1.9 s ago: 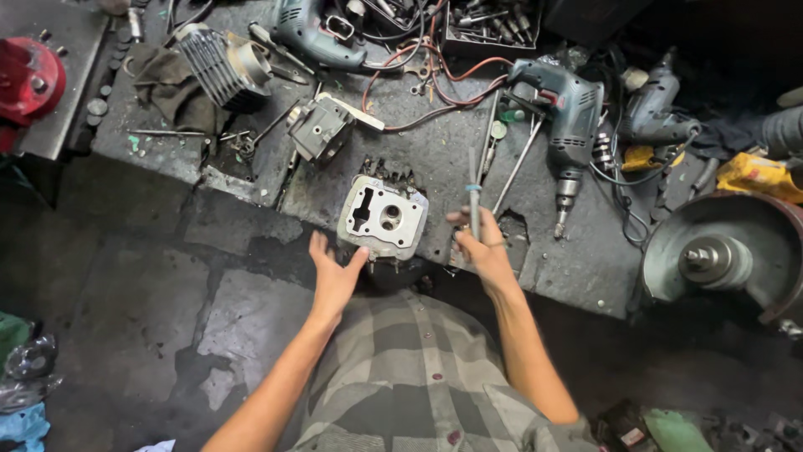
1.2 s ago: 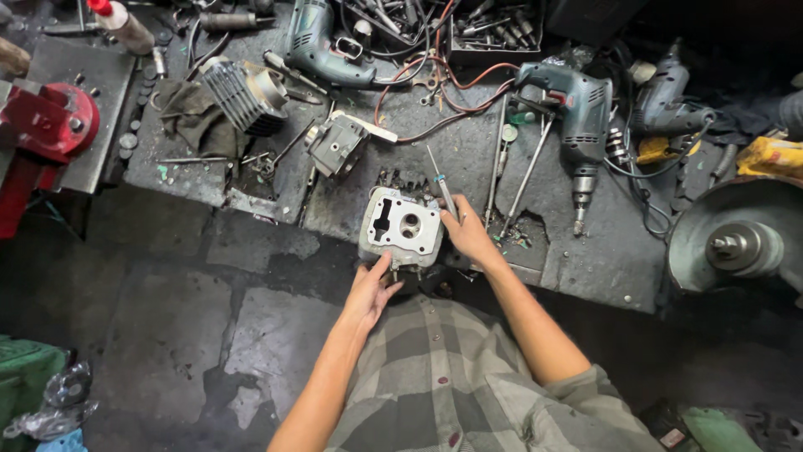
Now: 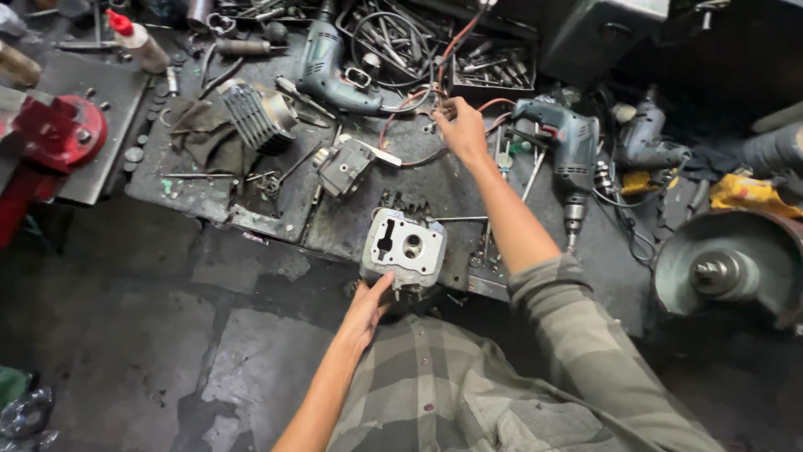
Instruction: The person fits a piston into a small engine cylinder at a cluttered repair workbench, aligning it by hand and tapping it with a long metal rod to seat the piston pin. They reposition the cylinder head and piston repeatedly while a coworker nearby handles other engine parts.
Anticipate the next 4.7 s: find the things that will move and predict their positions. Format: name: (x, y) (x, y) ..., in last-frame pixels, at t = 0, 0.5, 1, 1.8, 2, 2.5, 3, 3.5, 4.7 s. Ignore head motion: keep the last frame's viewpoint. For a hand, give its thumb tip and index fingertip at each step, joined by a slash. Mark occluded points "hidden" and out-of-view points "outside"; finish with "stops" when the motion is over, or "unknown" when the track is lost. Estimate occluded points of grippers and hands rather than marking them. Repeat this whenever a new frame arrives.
silver cylinder head: (404, 250) (412, 282) (409, 278) (408, 261) (405, 257) (406, 254) (406, 252) (407, 251) (417, 210)
small metal engine valve: (445, 112) (508, 212) (436, 264) (422, 256) (421, 253) (420, 254) (420, 252) (418, 251) hidden
left hand: (390, 276)/(386, 266) (395, 314)/(389, 299) (405, 306)/(400, 289) (403, 286)/(397, 273) (403, 283)/(396, 271) (403, 281)/(394, 269) (404, 276)/(399, 266) (401, 277)/(399, 268) (409, 239)/(413, 187)
right hand: (431, 105)/(443, 95) (505, 225)/(519, 195) (431, 273)/(440, 248) (423, 265)/(428, 249) (423, 262)/(426, 246) (417, 278)/(418, 256) (420, 275)/(418, 256) (414, 277)/(418, 255) (431, 187)/(424, 180)

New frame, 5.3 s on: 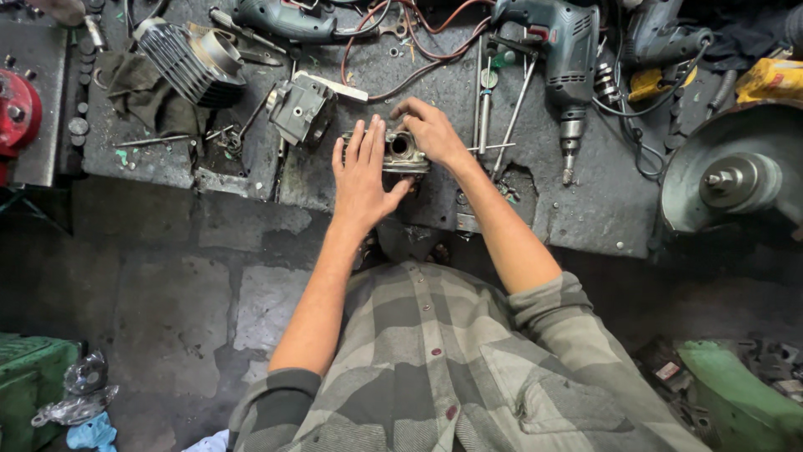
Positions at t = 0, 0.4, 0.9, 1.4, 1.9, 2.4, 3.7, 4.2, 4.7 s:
silver cylinder head: (391, 151) (387, 150) (388, 155) (384, 179) (391, 168) (390, 159) stops
left hand: (403, 185)/(379, 123) (393, 187)/(370, 120) (395, 192)/(374, 127) (384, 232)/(378, 173) (380, 204)/(375, 143) (385, 200)/(376, 133) (406, 196)/(381, 119) stops
right hand: (404, 119)/(392, 112) (400, 116)/(385, 110) (405, 120)/(393, 101) (410, 162)/(398, 144) (410, 136)/(398, 124) (408, 126)/(400, 121) (399, 112)/(401, 107) (407, 117)/(396, 107) (408, 116)/(403, 97)

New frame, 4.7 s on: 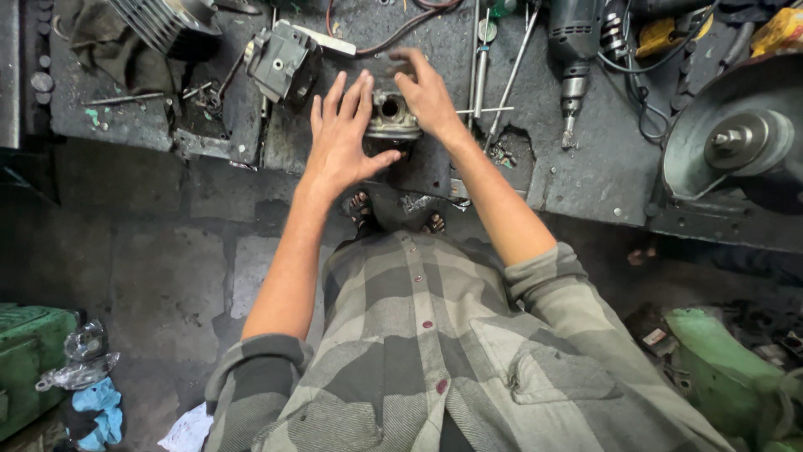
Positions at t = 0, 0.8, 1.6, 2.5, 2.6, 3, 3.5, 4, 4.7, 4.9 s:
silver cylinder head: (383, 114) (384, 154) (370, 155) (373, 157) (379, 158) (383, 158) (382, 160) (381, 161) (370, 158) (401, 163)
T-handle metal tool with blue collar: (479, 84) (479, 84) (479, 84) (479, 84) (479, 84) (479, 84) (479, 84) (479, 84) (553, 121) (586, 183)
small metal engine valve: hidden hidden (383, 144) (412, 62) (416, 53) (429, 14) outside hidden hidden hidden
left hand: (397, 161)/(368, 79) (365, 197)/(387, 136) (360, 185)/(334, 173) (381, 193)/(367, 178) (382, 192)/(373, 177) (380, 194)/(377, 183) (388, 193)/(392, 189) (389, 191)/(390, 183) (373, 196)/(360, 174) (381, 186)/(371, 153)
right hand: (398, 72)/(392, 50) (402, 151)/(393, 119) (398, 161)/(389, 136) (382, 152)/(383, 125) outside/(518, 10) (424, 15)/outside outside (431, 23)/(440, 1) (559, 119)/(542, 104) (641, 196)/(569, 165)

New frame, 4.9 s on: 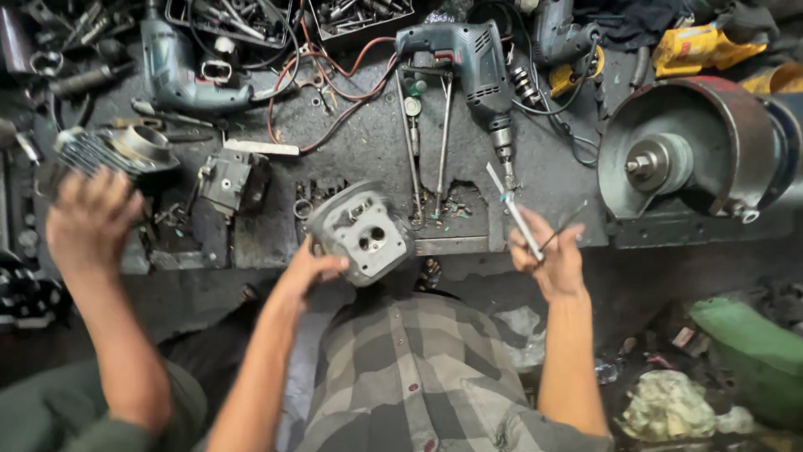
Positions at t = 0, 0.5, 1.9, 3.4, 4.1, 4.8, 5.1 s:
silver cylinder head: (361, 235) (407, 192) (439, 201) (442, 193) (442, 195) (448, 196) (449, 191)
T-handle metal tool with blue collar: (523, 229) (500, 238) (457, 226) (443, 215) (452, 216) (444, 209) (451, 221)
left hand: (345, 263)/(334, 231) (407, 182)/(380, 136) (416, 158)/(423, 150) (432, 166)/(430, 161) (435, 166)/(432, 162) (431, 165)/(429, 166) (433, 174)/(430, 171)
right hand: (582, 227)/(514, 207) (498, 252)/(494, 230) (462, 238)/(459, 224) (456, 235)/(455, 225) (496, 201)/(475, 204) (458, 233)/(450, 202) (462, 252)/(455, 223)

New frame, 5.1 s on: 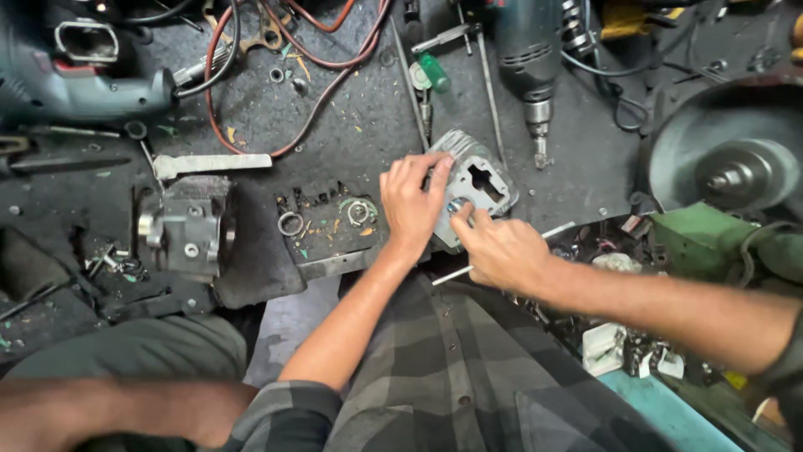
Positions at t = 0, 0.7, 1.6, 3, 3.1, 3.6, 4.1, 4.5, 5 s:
T-handle metal tool with blue collar: (472, 221) (478, 230) (484, 235) (479, 227) (476, 230) (489, 237) (475, 224) (491, 240) (481, 225)
right hand: (482, 249)/(471, 214) (510, 274)/(480, 240) (527, 266)/(512, 235) (490, 254)/(467, 225) (485, 253)/(469, 227) (488, 241)/(484, 217) (478, 248)/(471, 231) (488, 245)/(489, 229) (497, 262)/(472, 227)

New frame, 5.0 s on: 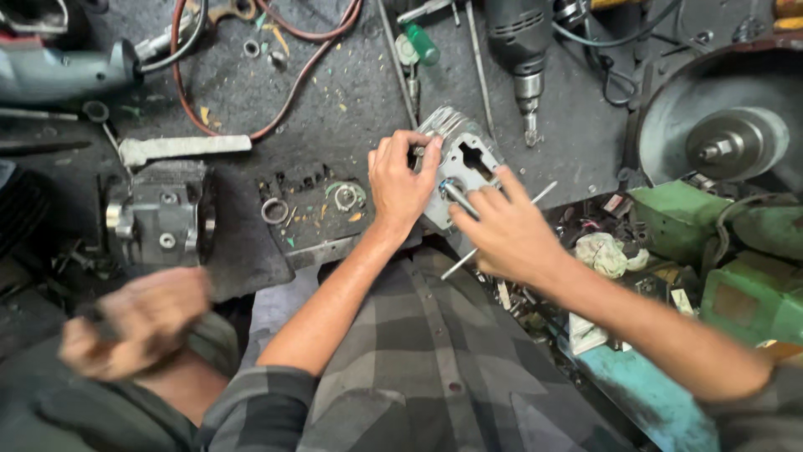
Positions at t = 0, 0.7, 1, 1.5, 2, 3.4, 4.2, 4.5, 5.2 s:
T-handle metal tool with blue collar: (465, 206) (473, 214) (464, 205) (469, 216) (469, 207) (464, 212) (462, 204) (473, 209) (565, 196)
left hand: (438, 143)/(425, 145) (434, 142)/(420, 143) (431, 139)/(416, 139) (435, 149)/(423, 148) (431, 139)/(419, 139) (433, 147)/(420, 145) (434, 142)/(422, 141) (437, 139)/(423, 138) (425, 119)/(409, 115)
right hand: (483, 243)/(457, 208) (485, 205)/(480, 190) (480, 245)/(461, 206) (461, 233)/(459, 216) (486, 241)/(467, 216) (459, 233)/(458, 220) (468, 238)/(470, 227) (484, 194)/(474, 193) (561, 218)/(549, 224)

